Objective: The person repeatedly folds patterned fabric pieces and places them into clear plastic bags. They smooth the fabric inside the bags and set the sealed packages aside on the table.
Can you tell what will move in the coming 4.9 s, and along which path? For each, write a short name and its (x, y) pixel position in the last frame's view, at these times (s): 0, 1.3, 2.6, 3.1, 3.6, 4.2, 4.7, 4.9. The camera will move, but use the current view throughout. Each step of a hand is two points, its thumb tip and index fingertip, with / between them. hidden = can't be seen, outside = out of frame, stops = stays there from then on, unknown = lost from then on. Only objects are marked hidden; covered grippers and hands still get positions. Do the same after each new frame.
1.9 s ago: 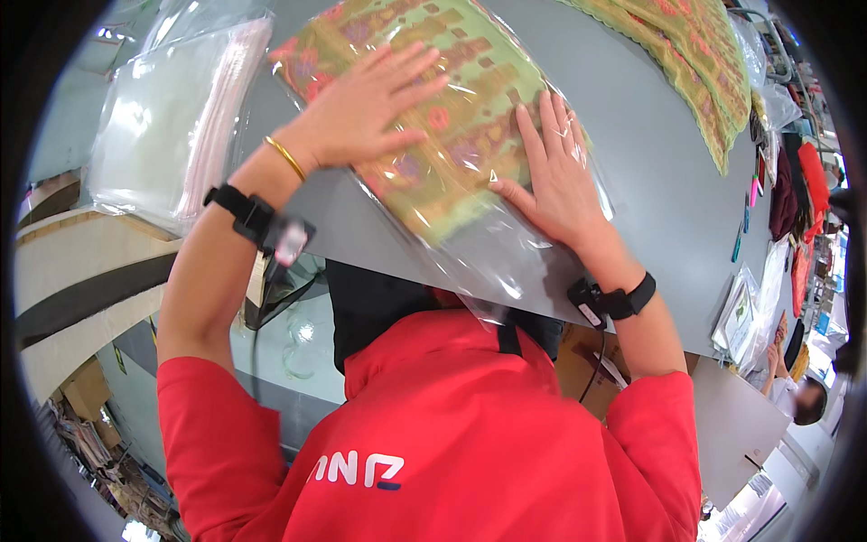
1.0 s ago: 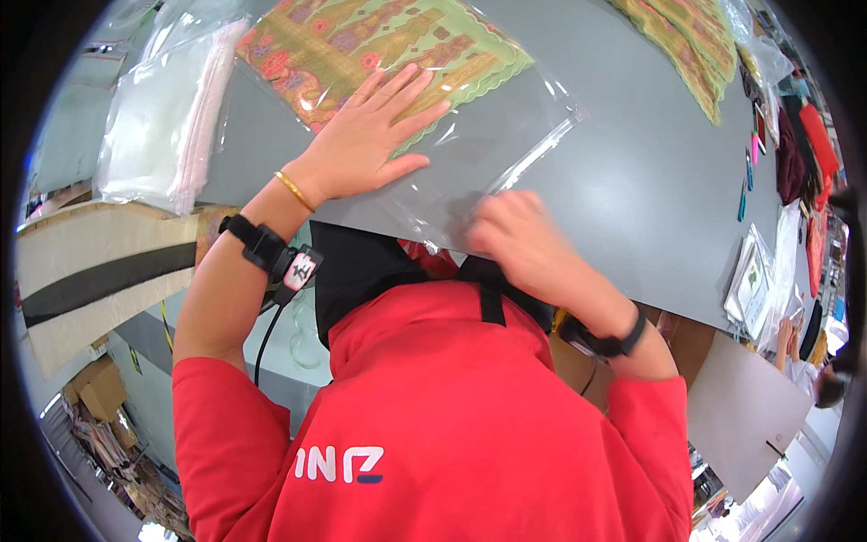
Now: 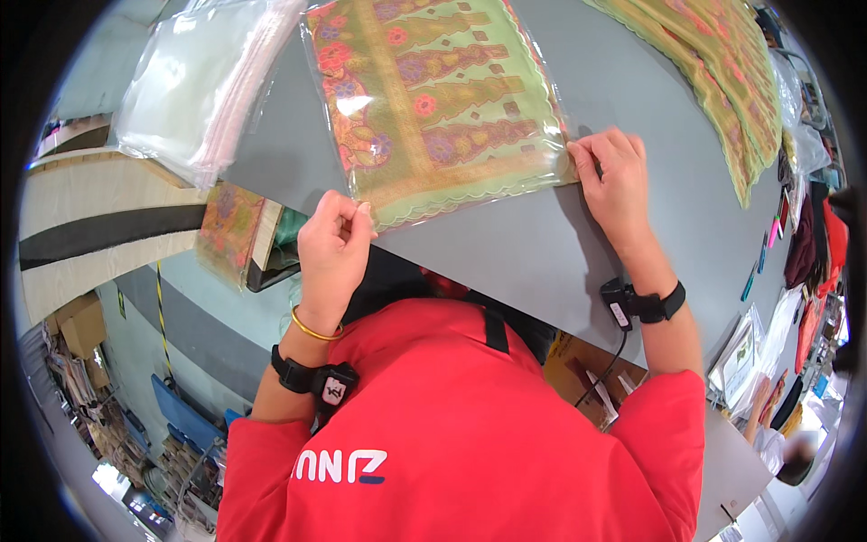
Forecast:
green and orange floral scarf: (433, 108) (237, 312) hidden hidden hidden hidden (237, 237) (237, 237)
clear plastic bag: (433, 108) (237, 312) hidden hidden hidden hidden (237, 237) (237, 237)
green and orange floral scarf: hidden hidden outside outside outside outside (679, 2) (653, 54)
left hand: (366, 208)/(358, 217) (222, 349)/(217, 334) outside outside outside unknown
right hand: (579, 153)/(586, 158) (328, 306)/(307, 274) (757, 173)/(754, 174) (793, 143)/(794, 154) (759, 157)/(757, 165) unknown

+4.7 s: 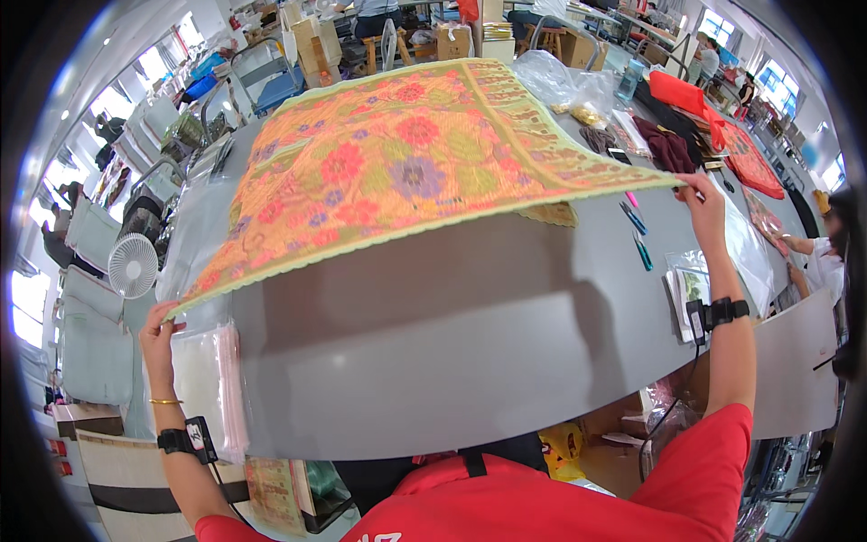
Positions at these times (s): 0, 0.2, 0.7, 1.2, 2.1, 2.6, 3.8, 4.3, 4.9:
green and orange floral scarf: (400, 169) (413, 230) (416, 351) (431, 340) (446, 331) (414, 335) (281, 359) (370, 343) (372, 346)
left hand: (168, 317)/(175, 306) (187, 362)/(193, 353) (212, 457)/(221, 460) (236, 331)/(243, 333) (254, 419)/(241, 393) (262, 417)/(243, 396) (158, 400)/(152, 408) (415, 414)/(415, 408) (423, 424)/(422, 414)
right hand: (684, 184)/(676, 176) (696, 239)/(689, 233) (717, 341)/(714, 347) (656, 243)/(655, 238) (646, 335)/(640, 303) (629, 298)/(626, 279) (190, 232)/(194, 229) (420, 292)/(411, 296) (433, 288)/(425, 284)

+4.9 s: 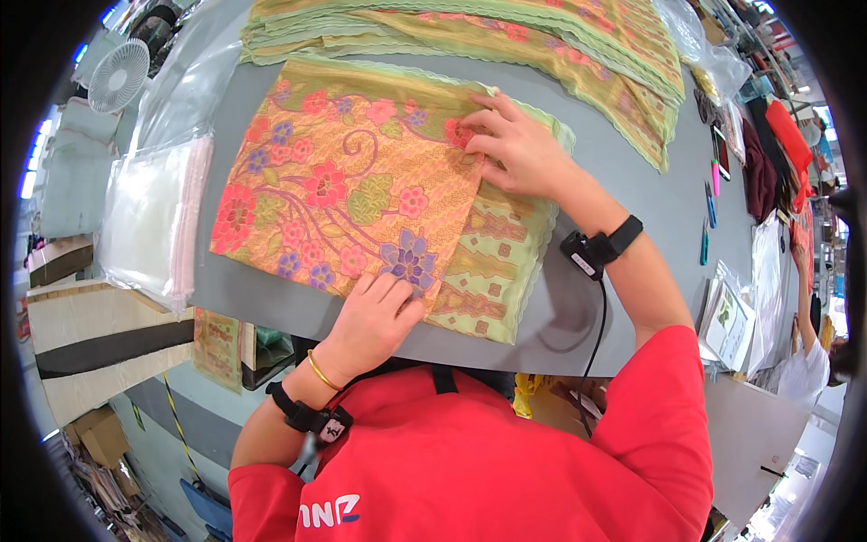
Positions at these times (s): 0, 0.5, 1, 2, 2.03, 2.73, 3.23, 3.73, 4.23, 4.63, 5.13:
green and orange floral scarf: (379, 196) (381, 198) (365, 205) (345, 196) (347, 197) (396, 327) (416, 229) (416, 229) (426, 219) (424, 221) (459, 250)
clear plastic bag: hidden hidden hidden hidden hidden hidden hidden hidden (153, 219) (160, 218) (245, 199)
left hand: (411, 317)/(415, 305) (357, 298)/(352, 279) (231, 242)/(213, 231) (334, 319)/(320, 305) (342, 324)/(324, 306) (233, 324)/(231, 313) (357, 192)/(346, 153) (329, 284)/(323, 255) (179, 228)/(175, 223) (165, 221)/(163, 210) (272, 228)/(279, 191)
right hand: (485, 154)/(477, 145) (492, 126)/(485, 112) (327, 70)/(316, 61) (465, 137)/(441, 128) (468, 146)/(444, 134) (580, 338)/(556, 321) (544, 204)/(552, 164) (421, 230)/(400, 167) (364, 235)/(354, 223) (367, 233)/(357, 222) (396, 237)/(385, 224)

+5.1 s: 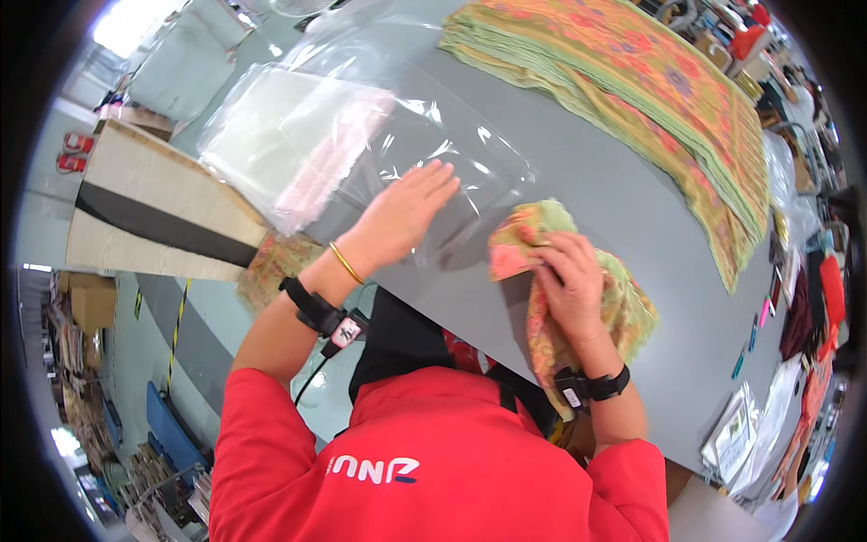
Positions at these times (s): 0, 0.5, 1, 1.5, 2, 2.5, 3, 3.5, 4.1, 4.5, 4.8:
green and orange floral scarf: (576, 298) (564, 277) (494, 220) (486, 209) (485, 217) (500, 226) (500, 213) (508, 198) (510, 205) (504, 217) (498, 223)
clear plastic bag: (420, 169) (498, 192) (485, 203) (490, 220) (494, 232) (508, 237) (510, 239) (517, 231) (519, 241) (511, 240) (499, 227)
left hand: (429, 207)/(452, 179) (522, 361)/(547, 320) (496, 381)/(539, 371) (509, 402)/(543, 393) (512, 422)/(539, 413) (452, 169)/(463, 128) (480, 224)/(504, 179) (512, 289)/(543, 247) (495, 302)/(529, 257) (443, 363)/(469, 321) (437, 325)/(432, 323)
right hand: (537, 266)/(539, 252) (504, 256)/(505, 231) (470, 247)/(470, 197) (440, 233)/(438, 189) (453, 158)/(469, 128) (457, 156)/(483, 114) (539, 296)/(578, 245) (519, 360)/(509, 354) (630, 430)/(628, 417) (644, 353)/(638, 325) (609, 286)/(611, 288)

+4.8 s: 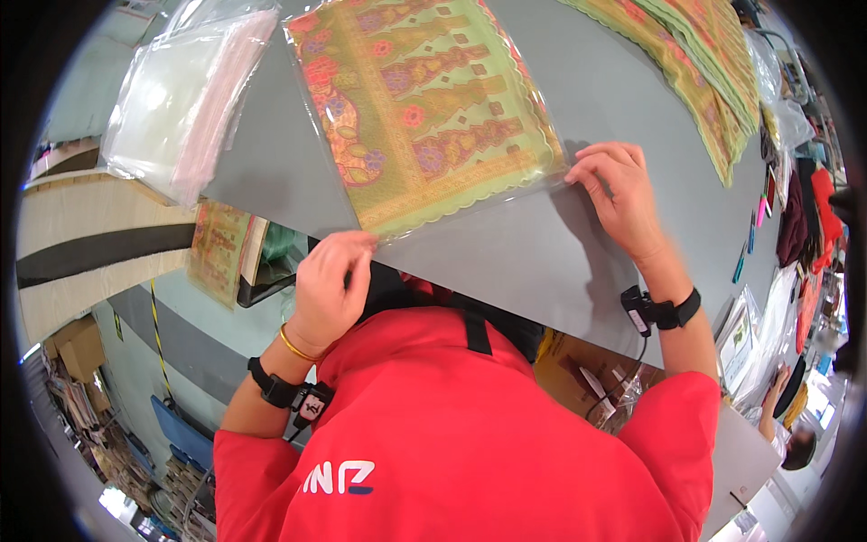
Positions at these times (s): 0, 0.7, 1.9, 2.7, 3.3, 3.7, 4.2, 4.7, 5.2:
green and orange floral scarf: (420, 115) (431, 133) (240, 236) hidden hidden hidden hidden hidden hidden
clear plastic bag: (420, 119) (424, 138) (217, 244) (214, 258) stops
green and orange floral scarf: hidden hidden hidden outside outside outside outside (541, 73) (521, 159)
left hand: (370, 256)/(363, 255) (339, 229)/(304, 211) (218, 283)/(210, 291) (129, 239)/(119, 233) outside unknown
right hand: (579, 174)/(583, 177) (545, 221)/(500, 196) (265, 279)/(249, 260) (731, 163)/(727, 159) (728, 195)/(721, 194) outside (731, 139)/(730, 143) (696, 330)/(703, 308) (717, 374)/(713, 375)

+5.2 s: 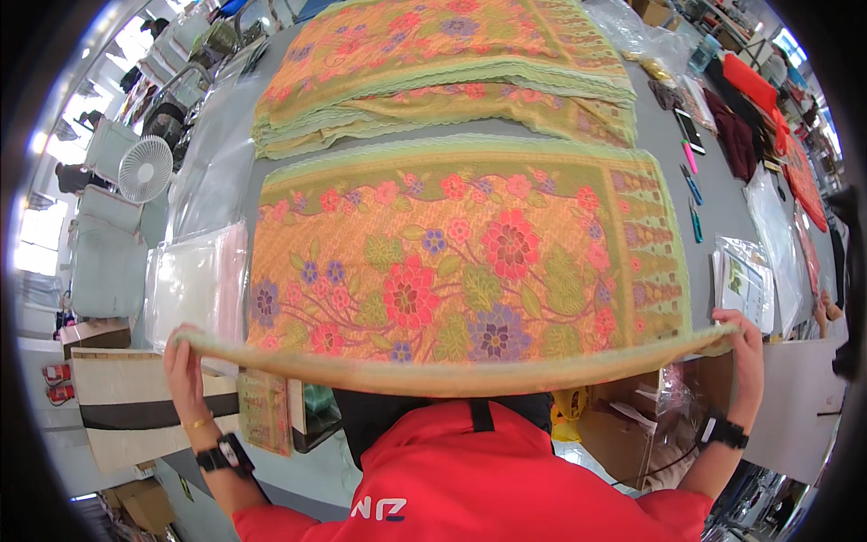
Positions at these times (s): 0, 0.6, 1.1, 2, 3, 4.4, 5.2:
green and orange floral scarf: (461, 264) (462, 272) (481, 266) (411, 280) (408, 252) (376, 268) (403, 272)
left hand: (183, 339)/(184, 325) (252, 235)/(259, 235) (251, 325)/(237, 286) (289, 345)/(271, 348) (361, 339)/(357, 329) (229, 277)/(229, 278) (390, 395)/(385, 372)
right hand: (729, 331)/(726, 335) (679, 208)/(675, 213) (685, 299)/(694, 258) (285, 233)/(279, 200) (413, 178)/(398, 184) (304, 142)/(303, 137) (491, 249)/(468, 227)

